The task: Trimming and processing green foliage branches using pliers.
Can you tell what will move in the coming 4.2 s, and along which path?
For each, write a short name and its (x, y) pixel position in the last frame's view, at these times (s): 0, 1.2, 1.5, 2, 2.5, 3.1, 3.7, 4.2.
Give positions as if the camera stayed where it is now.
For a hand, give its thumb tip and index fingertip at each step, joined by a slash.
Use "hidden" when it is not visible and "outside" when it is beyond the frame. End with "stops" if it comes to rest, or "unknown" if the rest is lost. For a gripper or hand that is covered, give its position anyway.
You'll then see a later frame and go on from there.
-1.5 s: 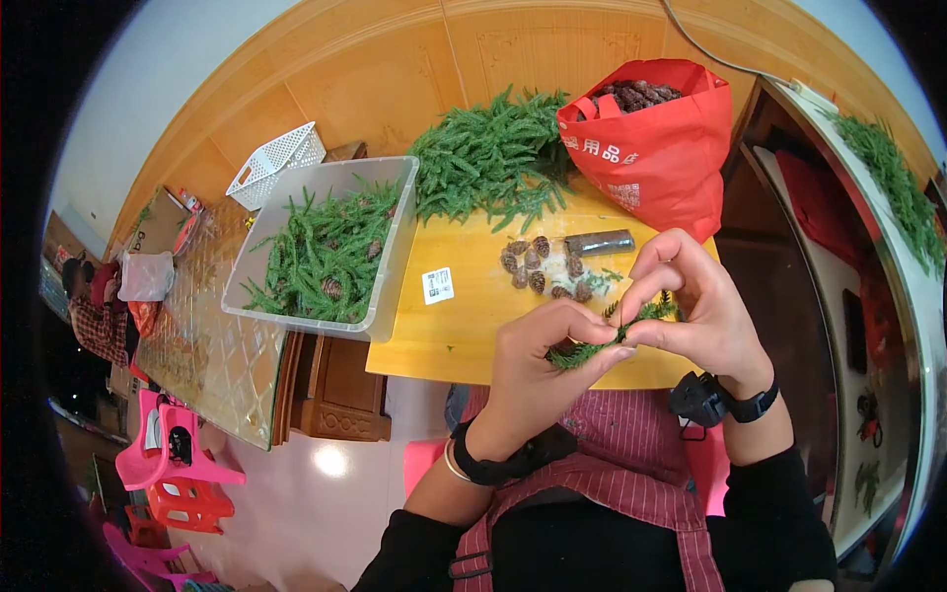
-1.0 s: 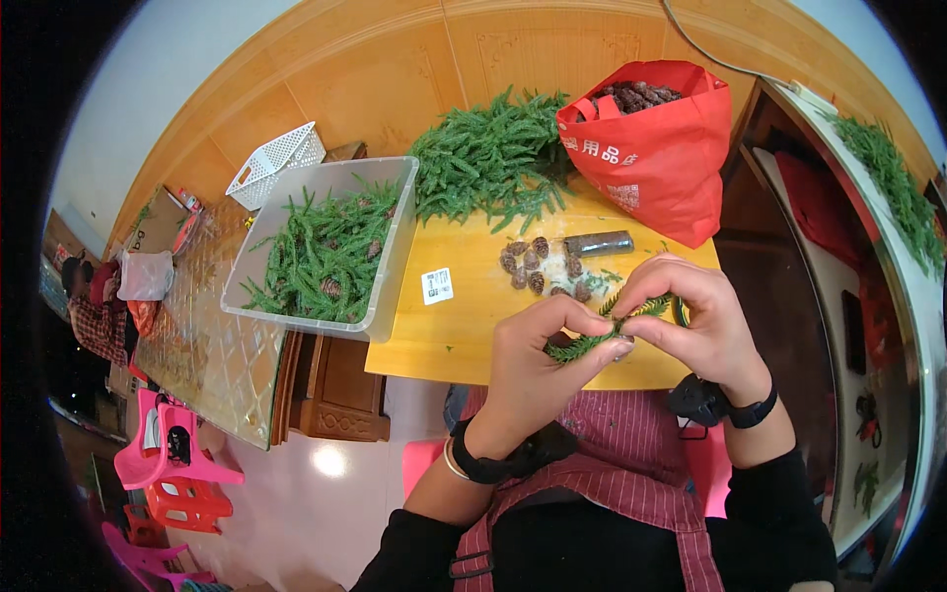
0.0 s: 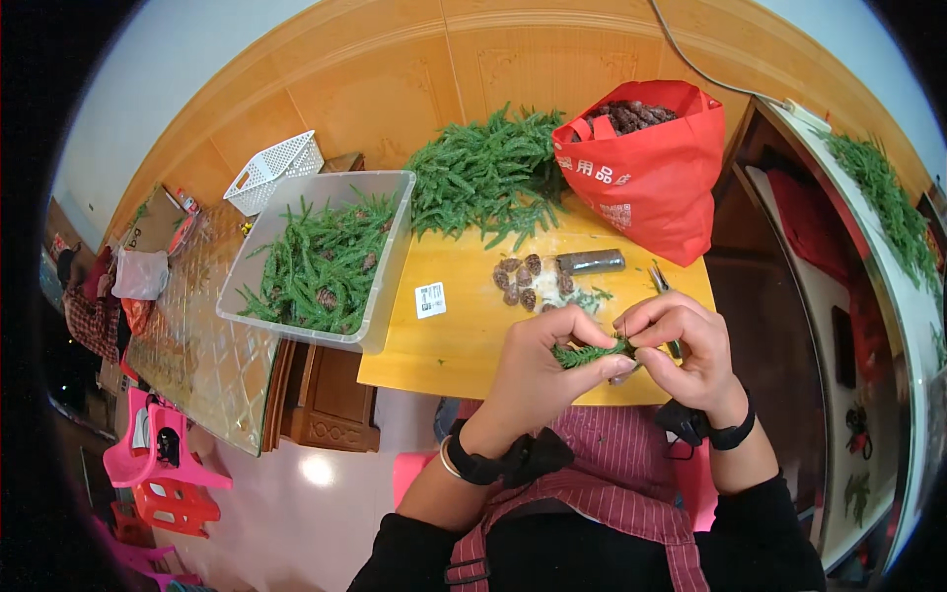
green fir sprig with pine cone: (604, 352) (589, 346) (576, 373) (581, 402) (577, 424) (575, 407) (586, 328) (583, 367)
yellow and black needle-nose pliers: (667, 306) (669, 303) (697, 294) (679, 366) (672, 374) (672, 367) (675, 340) (678, 345)
left hand: (622, 363)/(609, 350) (576, 366)/(562, 348) (564, 390)/(553, 362) (562, 418)/(563, 386) (563, 435)/(567, 403) (566, 414)/(563, 385) (587, 348)/(569, 325) (586, 385)/(576, 355)
right hand: (635, 355)/(643, 347) (666, 339)/(683, 310) (710, 319)/(699, 330) (696, 405)/(712, 378) (709, 381)/(743, 364) (706, 380)/(735, 364) (693, 396)/(709, 366) (702, 396)/(707, 359)

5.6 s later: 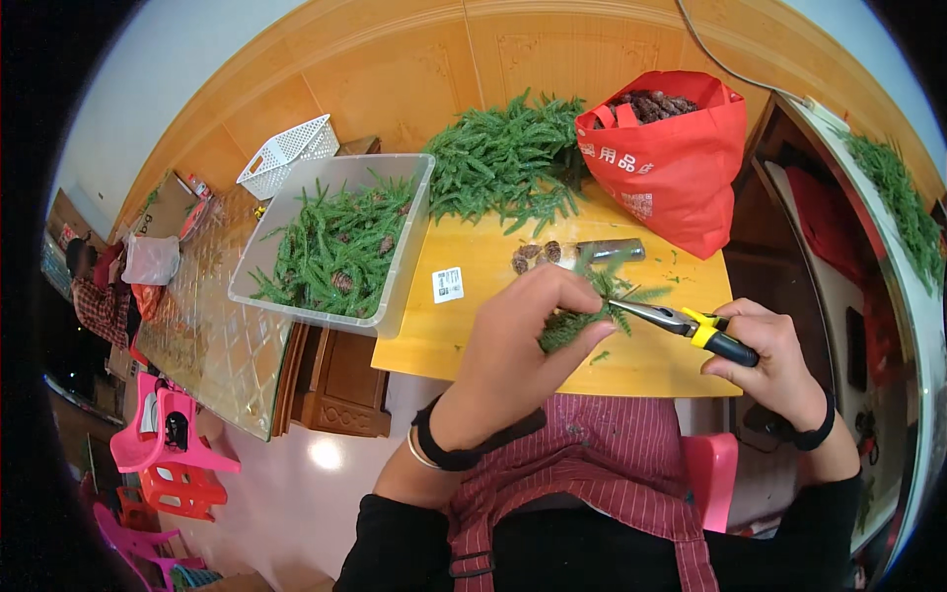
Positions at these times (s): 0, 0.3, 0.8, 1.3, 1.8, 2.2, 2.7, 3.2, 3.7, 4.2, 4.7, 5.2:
green fir sprig with pine cone: (592, 303) (597, 347) (598, 387) (600, 413) (592, 330) (596, 360) (597, 395) (593, 408) (590, 365) (593, 372) (580, 332) (587, 370)
yellow and black needle-nose pliers: (691, 326) (688, 334) (677, 344) (684, 354) (692, 330) (692, 335) (680, 346) (682, 353) (681, 343) (676, 337) stops
left hand: (595, 336)/(586, 315) (600, 356)/(593, 328) (599, 370)/(593, 345) (600, 383)/(599, 372) (606, 362)/(592, 330) (593, 361)/(596, 324) (591, 374)/(599, 361) (593, 387)/(598, 380) (597, 369)/(594, 353) (592, 357)/(594, 342) (590, 347)/(585, 332) (590, 353)/(589, 340)
right hand: (700, 380)/(724, 352) (703, 390)/(713, 353) (692, 390)/(705, 357) (692, 393)/(718, 356) (702, 387)/(731, 355) (701, 385)/(727, 349) (696, 389)/(729, 355) (696, 393)/(735, 358) (694, 384)/(716, 354) (687, 386)/(711, 353) stops

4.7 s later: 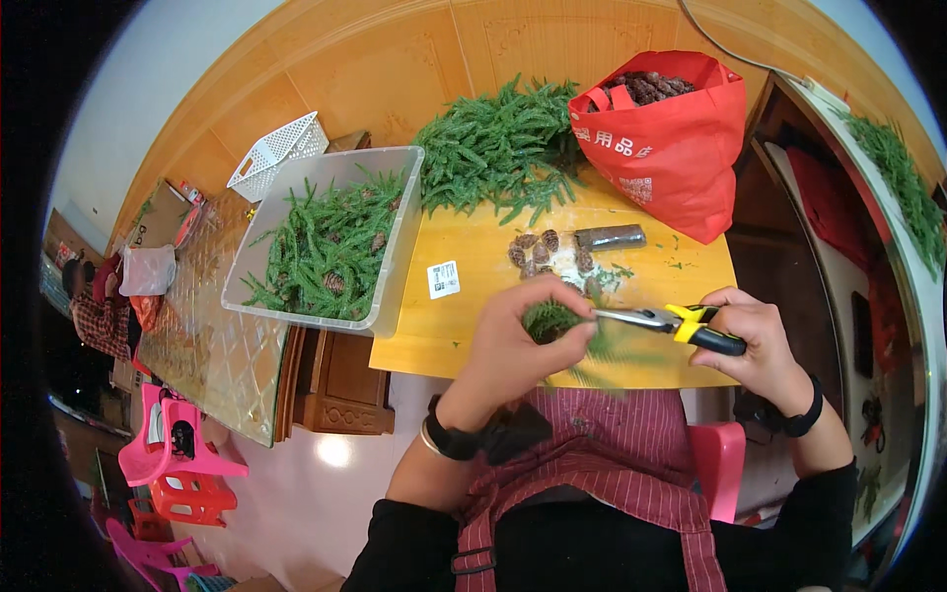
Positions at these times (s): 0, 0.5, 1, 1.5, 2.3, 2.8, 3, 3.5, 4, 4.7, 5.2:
green fir sprig with pine cone: (580, 329) (589, 368) (577, 311) (588, 372) (582, 338) (581, 313) (583, 312) (590, 315) (595, 321) (596, 327) (604, 330)
yellow and black needle-nose pliers: (676, 323) (677, 327) (671, 319) (675, 327) (673, 324) (672, 322) (671, 323) (680, 330) (684, 327) (688, 332) (694, 355)
left hand: (592, 344)/(585, 328) (592, 351)/(590, 337) (585, 326)/(585, 316) (590, 352)/(589, 334) (592, 343)/(589, 333) (582, 320)/(584, 310) (583, 322)/(586, 311) (590, 329)/(587, 312) (596, 335)/(591, 316) (598, 344)/(594, 320) (605, 352)/(609, 323)
right hand: (690, 375)/(717, 346) (688, 379)/(719, 347) (684, 375)/(715, 351) (687, 378)/(724, 350) (687, 374)/(716, 351) (686, 376)/(705, 348) (687, 379)/(708, 349) (692, 386)/(713, 355) (694, 387)/(717, 353) (698, 383)/(731, 353) (731, 382)/(729, 382)

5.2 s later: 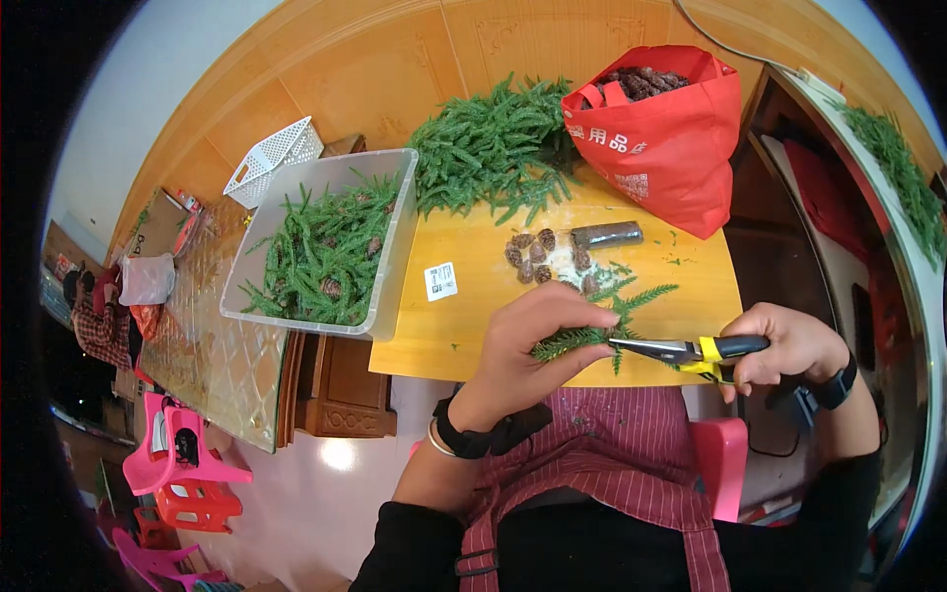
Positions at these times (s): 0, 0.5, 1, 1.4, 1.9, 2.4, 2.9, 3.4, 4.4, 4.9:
green fir sprig with pine cone: (604, 330) (598, 334) (608, 346) (610, 336) (609, 338) (606, 337) (605, 343) (609, 344) (617, 333) (621, 338)
yellow and black needle-nose pliers: (695, 354) (702, 358) (715, 399) (721, 333) (707, 336) (708, 342) (708, 348) (713, 339) (731, 335) (724, 338)
left hand: (605, 352)/(608, 323) (600, 355)/(602, 333) (605, 373)/(605, 344) (608, 354)/(602, 325) (604, 353)/(604, 328) (600, 348)/(599, 334) (604, 361)/(607, 341) (619, 368)/(617, 333) (632, 368)/(627, 341) (627, 366)/(632, 340)
right hand: (733, 381)/(731, 381) (746, 401)/(721, 397) (780, 419)/(746, 445) (731, 405)/(746, 356) (722, 382)/(750, 352) (720, 381)/(760, 355) (721, 381)/(762, 355) (722, 374)/(758, 340) (733, 348)/(767, 337) (731, 354)/(762, 338)

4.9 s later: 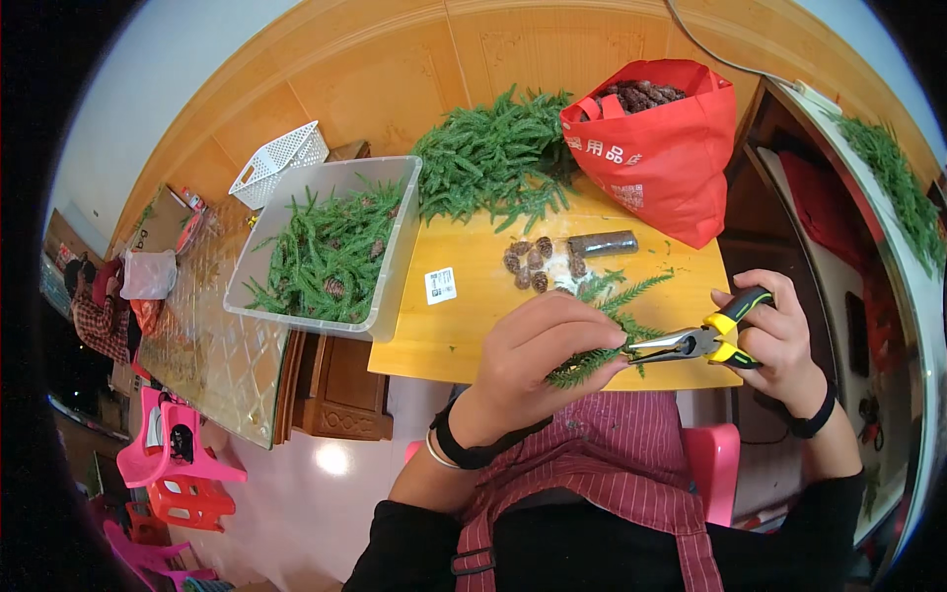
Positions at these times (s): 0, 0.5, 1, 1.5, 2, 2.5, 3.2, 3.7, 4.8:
yellow and black needle-nose pliers: (710, 339) (701, 343) (709, 348) (708, 343) (705, 346) (702, 346) (713, 341) (712, 347) (707, 317)
left hand: (615, 362)/(617, 336) (602, 359)/(613, 341) (611, 363)/(610, 340) (613, 372)/(606, 343) (613, 372)/(606, 342) (603, 370)/(594, 337) (608, 365)/(596, 347) (613, 379)/(604, 354) (593, 356)/(592, 319)
right hand: (717, 355)/(748, 339) (709, 369)/(739, 347) (715, 363)/(739, 343) (729, 352)/(745, 340) (731, 357)/(760, 345) (732, 367)/(755, 351) (731, 349)/(760, 344) (736, 338)/(759, 339) (718, 378)/(730, 339)

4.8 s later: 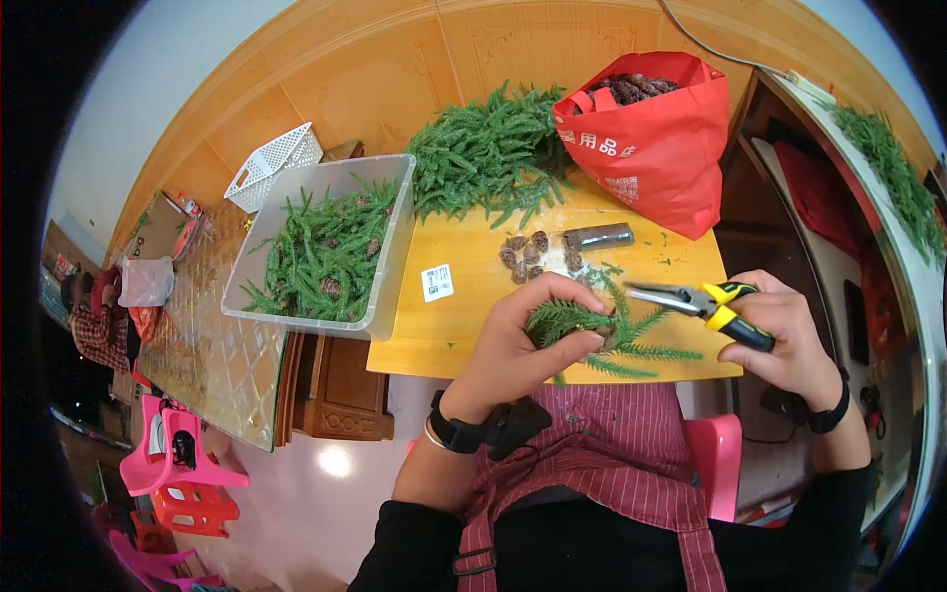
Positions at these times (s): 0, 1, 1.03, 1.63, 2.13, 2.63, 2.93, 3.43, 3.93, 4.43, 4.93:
green fir sprig with pine cone: (601, 327) (603, 318) (603, 318) (590, 307) (315, 204) hidden hidden hidden hidden hidden hidden
yellow and black needle-nose pliers: (706, 305) (635, 262) (636, 259) (702, 246) (745, 248) (707, 293) (688, 308) (669, 296) stops
left hand: (593, 346)/(591, 310) (606, 330)/(600, 295) (604, 331)/(599, 296) (599, 323)/(585, 293) (314, 197)/(295, 180) (492, 252)/(485, 227) (483, 265)/(473, 258) (462, 274)/(461, 269) (471, 272)/(469, 270) stops
right hand: (719, 367)/(730, 327) (633, 335)/(631, 310) (634, 335)/(631, 309) (708, 309)/(690, 287) (743, 290)/(730, 277) (719, 311)/(727, 319) (694, 343)/(705, 327) (717, 236)/(720, 224) (629, 134)/(621, 127) (630, 168)/(614, 148) (615, 55)/(612, 42)

